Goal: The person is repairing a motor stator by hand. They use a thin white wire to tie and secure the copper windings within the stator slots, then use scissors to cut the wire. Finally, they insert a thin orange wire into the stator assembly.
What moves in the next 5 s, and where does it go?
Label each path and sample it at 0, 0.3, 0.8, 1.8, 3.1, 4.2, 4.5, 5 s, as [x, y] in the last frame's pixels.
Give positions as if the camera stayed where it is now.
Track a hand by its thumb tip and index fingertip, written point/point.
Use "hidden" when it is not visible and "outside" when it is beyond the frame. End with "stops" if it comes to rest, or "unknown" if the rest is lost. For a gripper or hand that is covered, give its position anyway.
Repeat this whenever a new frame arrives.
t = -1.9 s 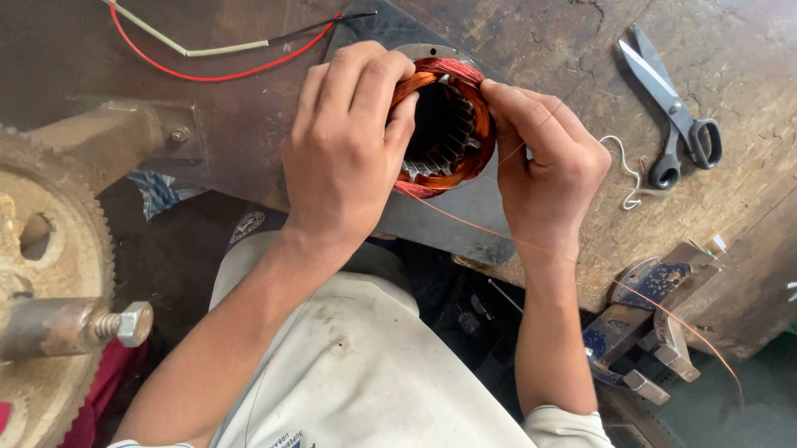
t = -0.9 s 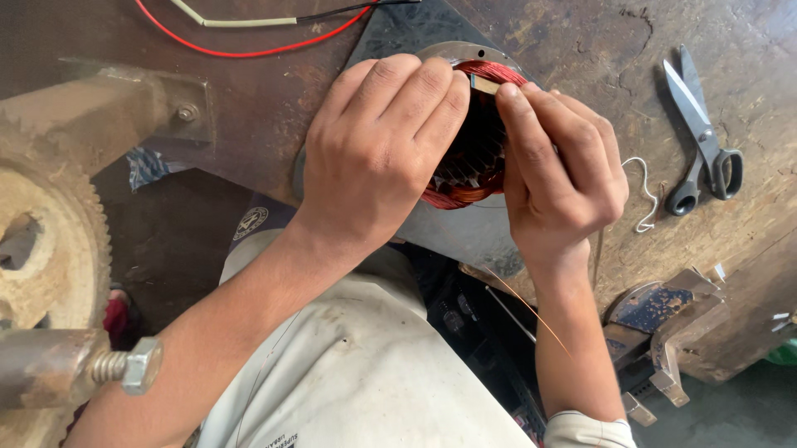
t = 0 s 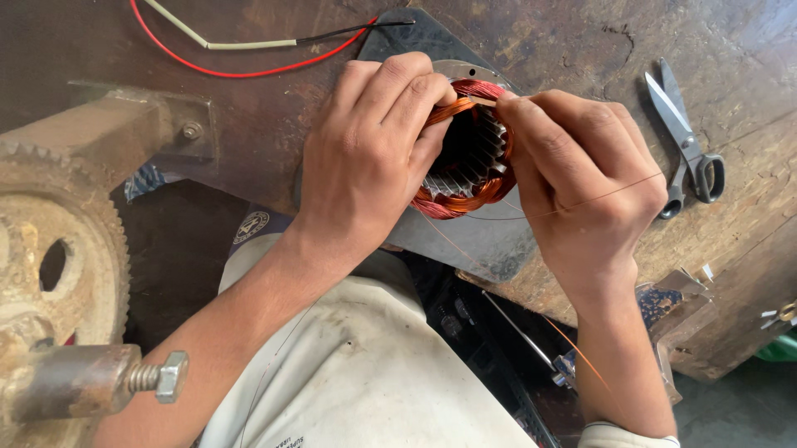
motor stator with copper windings: [461, 143] [462, 144] [461, 147] [441, 156] [448, 136] [444, 148] [442, 148] [442, 137]
thin flat metal blade: [486, 102] [475, 98] [537, 139] [543, 177] [710, 80] [660, 258] [654, 245] [523, 191]
left hand: [440, 124]/[440, 103] [437, 122]/[442, 104] [452, 127]/[456, 98] [505, 124]/[526, 111] [439, 68]/[427, 71] [444, 81]/[437, 80] [442, 85]/[447, 85] [442, 85]/[442, 66]
right hand: [514, 125]/[510, 105] [512, 128]/[500, 102] [493, 132]/[481, 92] [447, 241]/[469, 199] [498, 106]/[492, 74] [516, 142]/[506, 113] [501, 139]/[503, 122] [483, 104]/[482, 62]

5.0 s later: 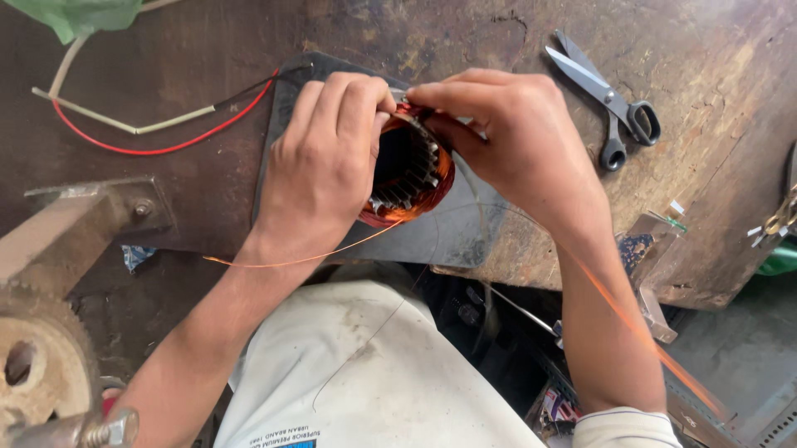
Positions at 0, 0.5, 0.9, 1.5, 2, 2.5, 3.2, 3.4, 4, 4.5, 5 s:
motor stator with copper windings: [398, 162] [402, 151] [394, 147] [403, 142] [404, 136] [406, 148] [416, 151] [415, 142] [415, 171] [381, 146] [397, 209]
thin flat metal blade: [473, 199] [483, 164] [461, 162] [544, 127] [543, 121] [506, 152] [511, 154] [512, 166] [525, 181] stops
dark rectangular mat: [411, 230] [411, 230] [411, 230] [411, 230] [411, 230] [411, 230] [411, 230] [411, 230] [411, 230] [411, 230] [443, 195]
left hand: [385, 116]/[379, 102] [382, 123]/[383, 94] [378, 127]/[380, 99] [379, 131]/[383, 100] [376, 134]/[390, 83] [386, 134]/[408, 94] [392, 124]/[414, 100] [393, 120]/[422, 87] [432, 130]/[465, 88] [345, 106]/[359, 76] [377, 198]/[405, 162]
right hand: [426, 123]/[413, 89] [432, 115]/[416, 90] [425, 115]/[415, 90] [426, 109]/[417, 98] [426, 103]/[417, 92] [466, 143]/[453, 110] [475, 122]/[472, 104] [476, 130]/[467, 101] [400, 247]/[435, 197] [421, 180]/[433, 116] [547, 73]/[547, 61]

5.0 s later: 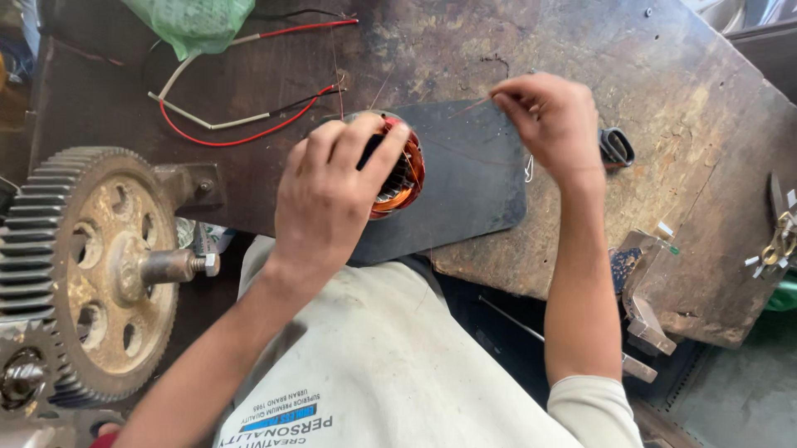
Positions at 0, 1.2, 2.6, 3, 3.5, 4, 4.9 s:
motor stator with copper windings: [386, 165] [356, 144] [343, 143] [354, 147] [373, 141] [363, 146] [376, 151]
left hand: [372, 161]/[389, 125] [340, 120]/[329, 96] [345, 107]/[346, 98] [371, 112]/[371, 108] [368, 116]/[378, 102] [378, 76]/[383, 67] [322, 157]/[309, 130]
right hand: [495, 92]/[494, 85] [366, 102]/[344, 83] [412, 134]/[394, 111] [408, 134]/[399, 112] [416, 137]/[406, 108] [384, 235]/[403, 194] [412, 103]/[392, 74]

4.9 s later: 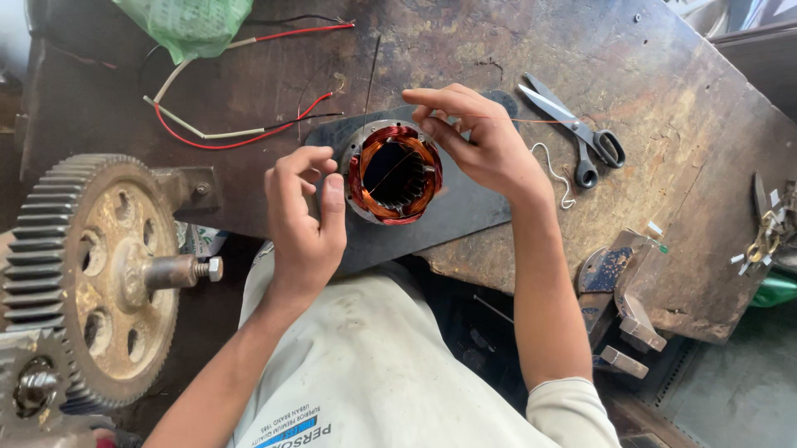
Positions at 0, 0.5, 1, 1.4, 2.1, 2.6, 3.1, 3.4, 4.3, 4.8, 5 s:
motor stator with copper windings: [392, 173] [394, 177] [387, 172] [389, 180] [392, 185] [383, 183] [377, 166] [372, 166] [375, 157] [379, 166] [381, 167]
thin flat metal blade: [372, 75] [372, 75] [372, 75] hidden hidden [452, 158] [405, 126] [398, 123] hidden hidden hidden
left hand: [339, 178]/[327, 151] [386, 139]/[366, 71] [351, 154]/[333, 141] [359, 156]/[348, 144] [367, 156]/[359, 149] [377, 144]/[371, 130] [395, 124]/[406, 119] [393, 125]/[406, 121] [396, 125]/[414, 112] [386, 117]/[396, 93] [384, 116]/[398, 97]
right hand: [427, 125]/[409, 96] [389, 310]/[354, 273] [422, 110]/[406, 78] [385, 134]/[374, 124] [433, 143]/[406, 133] [433, 143]/[418, 125] [431, 131]/[427, 115] [435, 133]/[431, 117] [421, 143]/[424, 129] [426, 151]/[412, 119] [418, 153]/[404, 120]

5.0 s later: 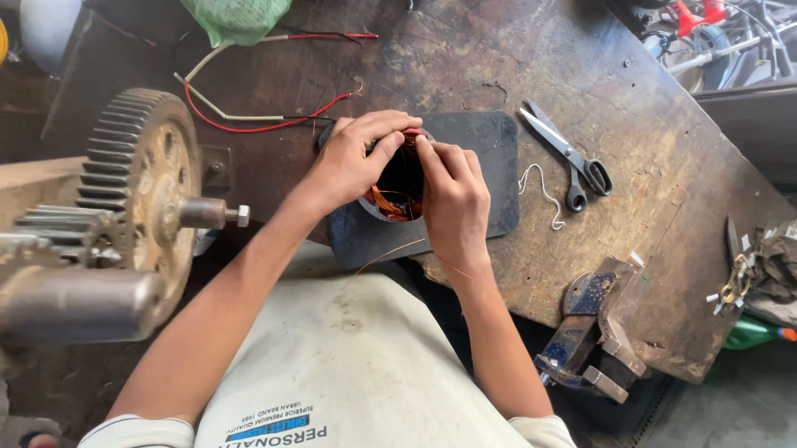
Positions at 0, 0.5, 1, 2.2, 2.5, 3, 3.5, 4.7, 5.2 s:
motor stator with copper windings: [396, 177] [399, 197] [408, 200] [400, 207] [401, 208] [402, 212] [403, 213] [405, 208] [421, 194]
left hand: [400, 138]/[413, 125] [396, 132]/[379, 91] [394, 132]/[366, 78] [337, 165]/[330, 142] [343, 141]/[332, 118] [374, 141]/[350, 114] [341, 197]/[336, 168] [368, 186]/[360, 155] [440, 185]/[417, 150]
right hand: [427, 171]/[419, 139] [412, 136]/[403, 104] [470, 142]/[418, 94] [328, 136]/[326, 81] [365, 102]/[357, 56] [368, 112]/[349, 82] [316, 147]/[307, 78] [459, 141]/[441, 82] [445, 145]/[392, 150]

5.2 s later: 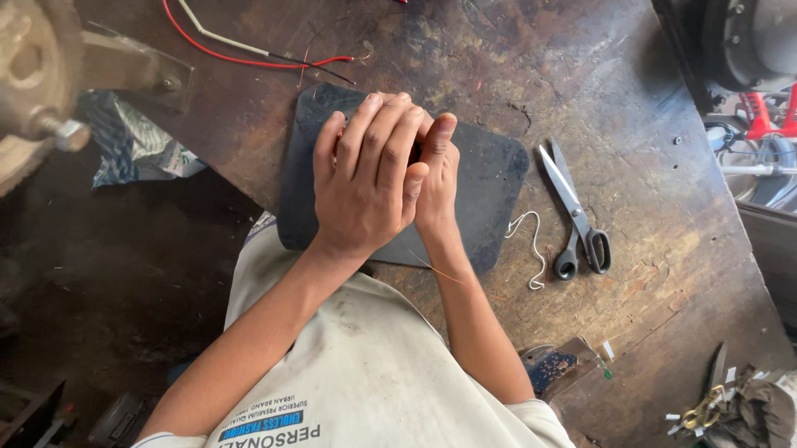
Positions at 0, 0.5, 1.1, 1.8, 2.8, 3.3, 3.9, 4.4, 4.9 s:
motor stator with copper windings: [396, 168] [385, 176] [369, 155] [369, 160] [373, 148] [367, 129] [377, 145] [456, 178] [446, 187]
left hand: [420, 163]/[409, 110] [339, 171]/[342, 148] [358, 217]/[358, 206] [319, 106]/[315, 81] [357, 167]/[353, 138] [267, 106]/[281, 87] [284, 130]/[317, 80] [300, 259]/[316, 203] [396, 235]/[390, 252]
right hand: [448, 122]/[389, 109] [457, 145]/[449, 122] [372, 216]/[375, 198] [367, 219]/[363, 198] [472, 170]/[469, 153] [440, 215]/[456, 187] [407, 183]/[421, 163] [480, 194]/[507, 175] [428, 356]/[409, 349]

